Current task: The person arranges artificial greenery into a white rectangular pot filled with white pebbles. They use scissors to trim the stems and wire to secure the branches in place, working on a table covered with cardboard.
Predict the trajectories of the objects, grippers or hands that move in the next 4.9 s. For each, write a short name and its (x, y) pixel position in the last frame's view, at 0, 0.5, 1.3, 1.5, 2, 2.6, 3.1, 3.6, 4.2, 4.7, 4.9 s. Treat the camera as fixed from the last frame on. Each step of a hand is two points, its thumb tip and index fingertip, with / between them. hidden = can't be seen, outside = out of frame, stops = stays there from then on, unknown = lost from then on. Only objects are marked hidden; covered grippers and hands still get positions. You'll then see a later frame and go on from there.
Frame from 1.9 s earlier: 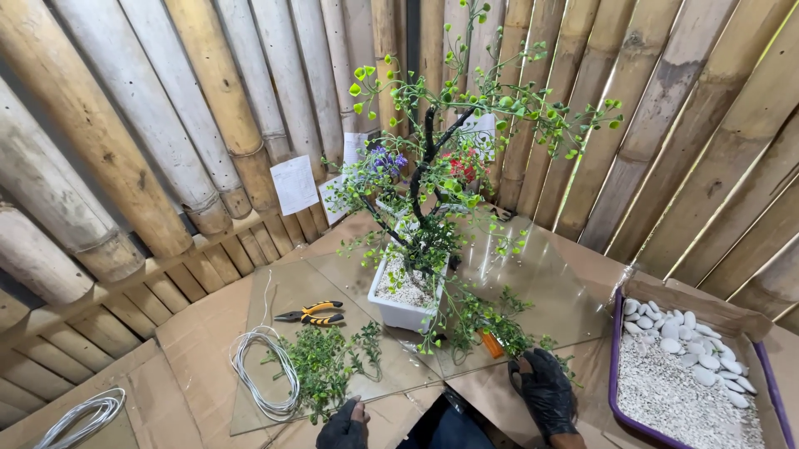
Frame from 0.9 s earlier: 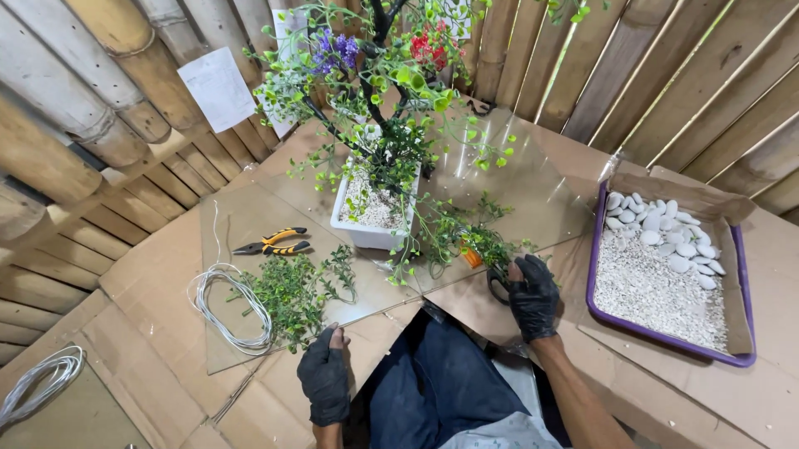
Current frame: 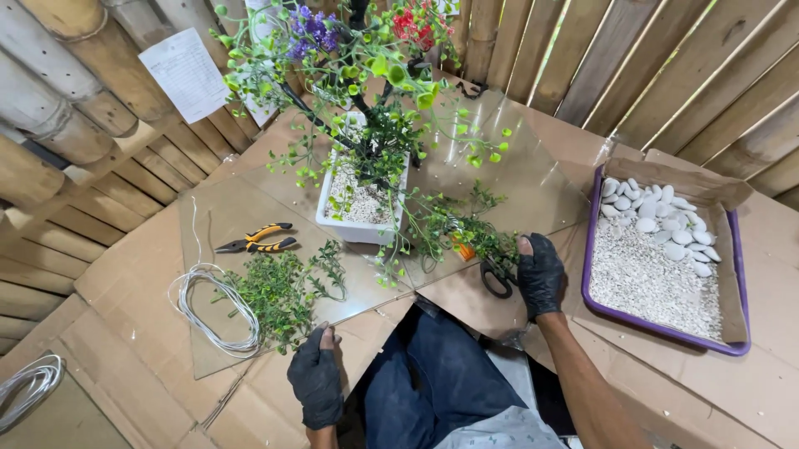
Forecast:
right hand: (526, 240)/(523, 235) (515, 247)/(514, 241) (523, 244)/(519, 238) (509, 224)/(509, 216) (430, 201)/(438, 190) (475, 155)/(472, 145) (509, 170)/(509, 165) (452, 217)/(440, 203) (463, 192)/(458, 191) (502, 196)/(506, 188) (494, 259)/(502, 227)

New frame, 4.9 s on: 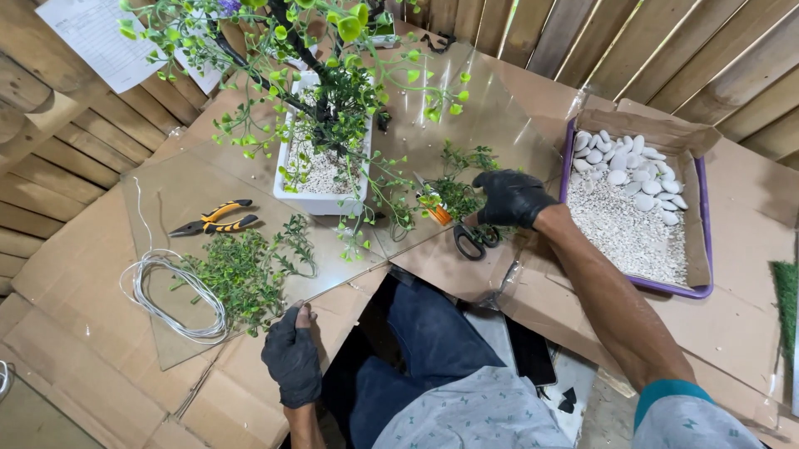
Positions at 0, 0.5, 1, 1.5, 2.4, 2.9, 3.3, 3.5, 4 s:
artificial sprig with round light-green leaves: (502, 222) (502, 222) (502, 222) (502, 216) (479, 198) (427, 201) (425, 199) (421, 202) (406, 210)
bunch of small-leaved artificial greenery: (467, 197) (470, 166) (460, 168) stops
left hand: (303, 315)/(303, 306) (304, 315)/(304, 306) (305, 315)/(304, 306) (349, 309)/(346, 298) (472, 211)/(461, 197) (443, 210)/(440, 205) (430, 200)/(420, 196) (430, 206)/(418, 198) (408, 211)/(399, 217)
right hand: (466, 221)/(474, 187) (489, 156)/(478, 142) (483, 181)/(475, 166) (504, 196)/(485, 189) (474, 169)/(473, 164) (476, 167)/(469, 166) (455, 211)/(455, 190) (470, 201)/(464, 190) (483, 189)/(482, 178)

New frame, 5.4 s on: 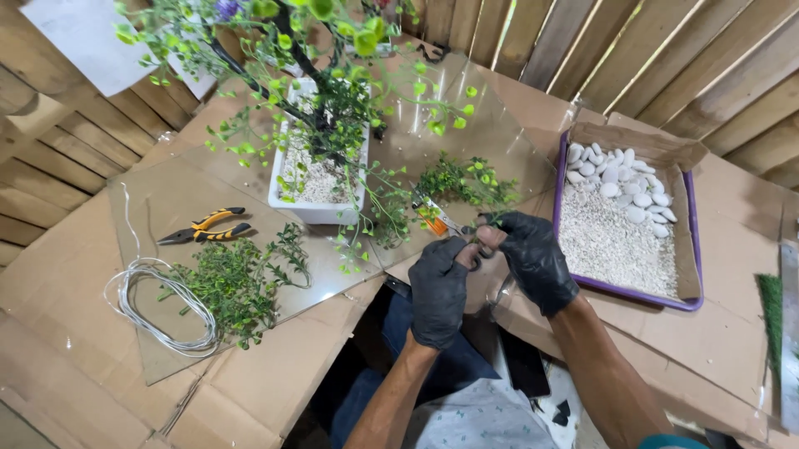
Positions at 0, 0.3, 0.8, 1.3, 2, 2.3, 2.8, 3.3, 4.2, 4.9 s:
artificial sprig with round light-green leaves: (492, 202) (497, 203) (495, 222) (496, 201) (405, 222) (344, 225) (325, 227) (289, 257) (159, 219) outside
left hand: (477, 246)/(468, 241) (463, 254)/(462, 241) (436, 274)/(447, 248) (461, 268)/(449, 249) (419, 279)/(390, 261) (384, 258)/(367, 230) (366, 254)/(354, 225) (359, 257)/(365, 241) (288, 212)/(289, 189) (187, 31)/outside
right hand: (470, 225)/(478, 230) (481, 253)/(480, 234) (465, 265)/(465, 243) (472, 251)/(478, 227) (416, 269)/(421, 253) (397, 260)/(402, 232) (388, 266)/(383, 254) (393, 259)/(372, 246) (295, 221)/(294, 195) outside/(208, 5)

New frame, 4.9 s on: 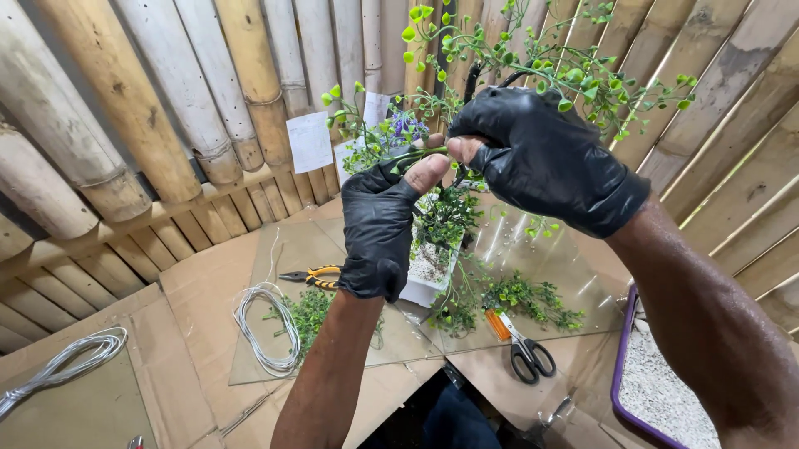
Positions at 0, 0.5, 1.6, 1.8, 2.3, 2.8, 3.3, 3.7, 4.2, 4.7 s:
artificial sprig with round light-green leaves: (368, 131) (344, 81) (422, 48) (423, 49) (423, 52) (420, 46) (422, 43) (423, 38) (424, 40) (417, 37)
left hand: (445, 159)/(440, 136) (422, 105)/(417, 97) (445, 64)/(445, 78) (457, 61)/(436, 85) (460, 65)/(459, 85) (462, 68)/(456, 100) (464, 68)/(466, 88) (464, 65)/(470, 85) (466, 64)/(473, 88) (467, 68)/(462, 99)
right hand: (454, 140)/(457, 152) (508, 109)/(507, 106) (474, 78)/(476, 90) (479, 75)/(474, 92) (474, 78)/(469, 84) (468, 78)/(466, 77) (468, 79)/(465, 78) (470, 77)/(465, 73) (469, 75)/(464, 82) (474, 80)/(468, 84)

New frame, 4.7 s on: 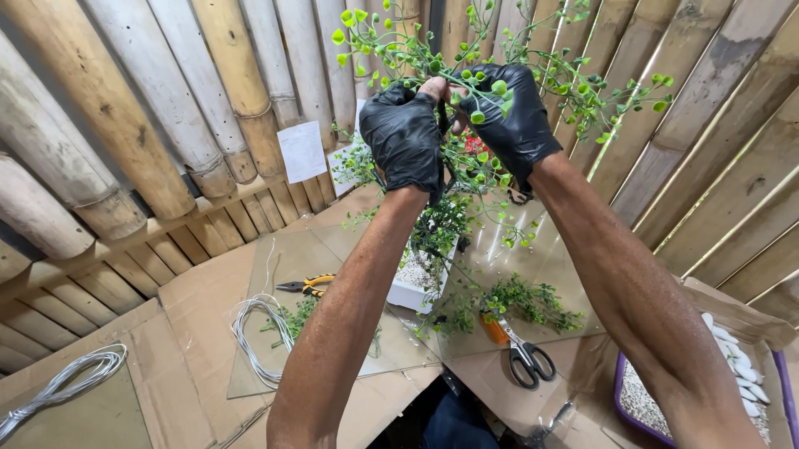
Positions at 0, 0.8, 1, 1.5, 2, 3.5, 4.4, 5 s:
right hand: (451, 87)/(445, 91) (440, 88)/(438, 83) (442, 87)/(440, 88) (444, 87)/(440, 86) (441, 85)/(441, 91) (441, 85)/(437, 85) (447, 83)/(443, 103) (450, 88)/(450, 109)

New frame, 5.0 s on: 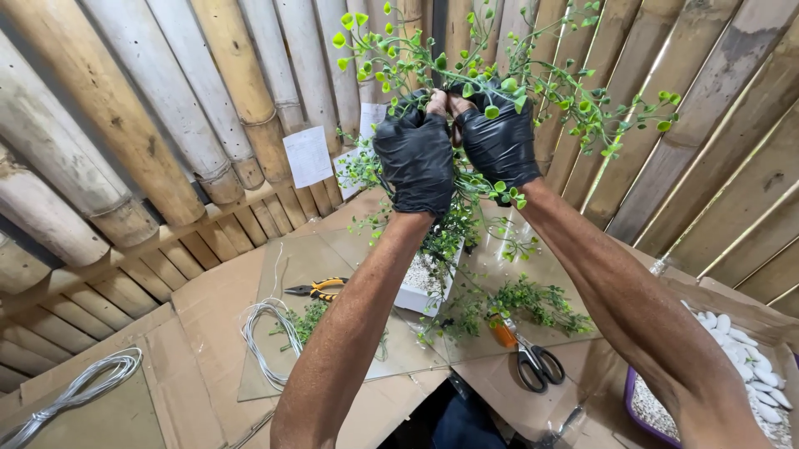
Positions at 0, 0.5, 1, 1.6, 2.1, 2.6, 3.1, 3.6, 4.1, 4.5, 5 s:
artificial sprig with round light-green leaves: (390, 55) (386, 54) (384, 57) (381, 61) (390, 60) (382, 62) (404, 70) (406, 41) (405, 63) (403, 82) (399, 78)
left hand: (443, 89)/(441, 101) (441, 92)/(445, 93) (443, 92)/(446, 106) (435, 101)/(433, 98) (440, 84)/(428, 86) (443, 101)/(441, 96) (457, 99)/(439, 93) (443, 111)/(408, 92) (444, 104)/(432, 103) (463, 93)/(443, 95) (442, 93)/(432, 83)
right hand: (449, 92)/(450, 114) (453, 88)/(445, 89) (455, 89)/(446, 88) (456, 94)/(444, 97) (451, 95)/(448, 95) (451, 93)/(455, 101) (457, 91)/(454, 92) (457, 88)/(451, 81) (441, 88)/(452, 88) (443, 91)/(448, 82) (448, 90)/(451, 77)

